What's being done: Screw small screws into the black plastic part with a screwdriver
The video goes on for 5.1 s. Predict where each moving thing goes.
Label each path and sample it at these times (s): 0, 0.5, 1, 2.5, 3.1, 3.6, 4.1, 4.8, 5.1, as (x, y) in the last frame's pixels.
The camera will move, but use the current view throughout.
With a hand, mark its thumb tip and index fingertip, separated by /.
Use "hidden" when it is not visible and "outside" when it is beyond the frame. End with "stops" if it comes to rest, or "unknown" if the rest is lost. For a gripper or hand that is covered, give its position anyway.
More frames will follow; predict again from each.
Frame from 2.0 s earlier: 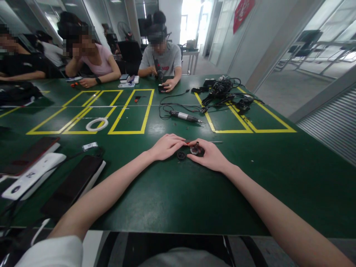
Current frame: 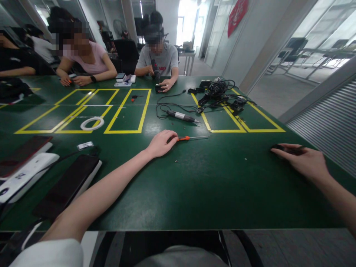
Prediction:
black plastic part with shaft: (295, 151) (299, 155) (304, 159) (304, 159) (304, 159) (304, 159) (305, 159) (302, 156) (302, 157)
black plastic ring: (276, 148) (283, 150) (293, 153) hidden hidden (328, 146) (314, 156) (309, 154) (308, 155)
right hand: (271, 148)/(279, 150) (286, 140)/(276, 135) (170, 160)/(165, 153) (272, 144)/(275, 145) unknown

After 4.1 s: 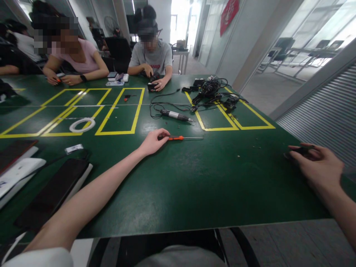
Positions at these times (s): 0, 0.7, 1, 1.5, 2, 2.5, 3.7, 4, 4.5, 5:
right hand: (282, 150)/(299, 148) (288, 153)/(302, 150) (286, 152)/(302, 152) (266, 135)/(270, 136) (255, 140)/(254, 143) (259, 142)/(259, 145) (270, 144)/(269, 142) (275, 142)/(274, 140) (301, 143)/(300, 146) (296, 146)/(294, 152)

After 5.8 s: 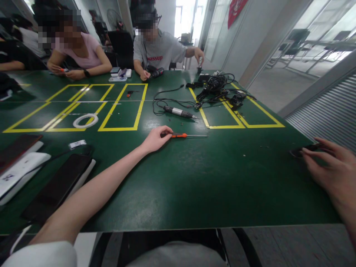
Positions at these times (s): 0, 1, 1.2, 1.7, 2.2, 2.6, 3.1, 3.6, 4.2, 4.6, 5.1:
right hand: (300, 153)/(301, 154) (303, 151)/(304, 153) (302, 150)/(307, 155) (305, 150)/(309, 155) (303, 150)/(310, 156) (301, 148)/(309, 155) (287, 148)/(324, 147) (285, 143)/(317, 146) (295, 142)/(325, 137) (261, 146)/(259, 147) (258, 148)/(259, 148)

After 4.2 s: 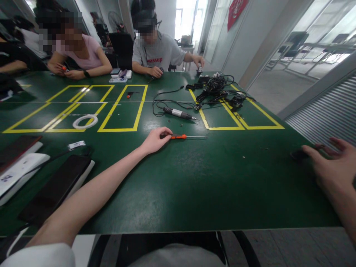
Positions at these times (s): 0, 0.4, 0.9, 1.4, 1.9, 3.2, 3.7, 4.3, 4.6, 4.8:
right hand: (295, 144)/(326, 139) (261, 147)/(260, 149) (259, 149)/(259, 150) (278, 144)/(274, 142) (315, 141)/(318, 144) (300, 152)/(304, 155) stops

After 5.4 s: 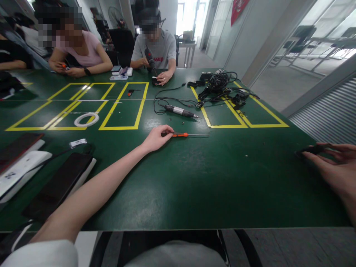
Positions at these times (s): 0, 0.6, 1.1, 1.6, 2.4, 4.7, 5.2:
right hand: (290, 149)/(335, 147) (290, 148)/(326, 146) (290, 145)/(325, 147) (296, 145)/(335, 139) (262, 144)/(267, 145) (307, 151)/(310, 157) (307, 151)/(311, 155)

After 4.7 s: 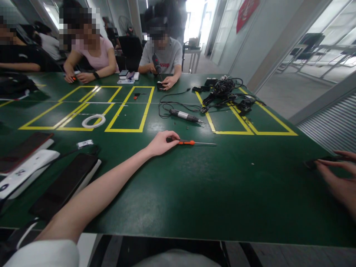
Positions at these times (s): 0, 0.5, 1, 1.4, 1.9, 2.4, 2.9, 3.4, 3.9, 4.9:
orange and black screwdriver: (188, 142) (188, 142) (188, 142) (188, 142) (188, 142) (187, 143) (183, 138) (198, 119) hidden (197, 131)
black plastic part with shaft: (314, 163) (314, 163) (314, 163) (315, 163) (318, 162) (296, 174) (190, 156) (190, 156) (183, 153) (182, 157)
left hand: (178, 142)/(179, 141) (178, 141)/(179, 141) (178, 141)/(179, 141) (178, 141)/(179, 141) (178, 141)/(179, 141) (179, 143)/(179, 141) (179, 137)/(177, 134) (188, 133)/(190, 117) (187, 164)/(189, 158) (181, 167)/(184, 158)
right hand: (318, 162)/(322, 168) (319, 162)/(323, 166) (318, 161)/(323, 166) (299, 158)/(338, 161) (300, 157)/(333, 158) (289, 175)/(302, 171) (190, 165)/(190, 142) (199, 124)/(200, 125) (185, 138)/(187, 136) (181, 147)/(191, 143)

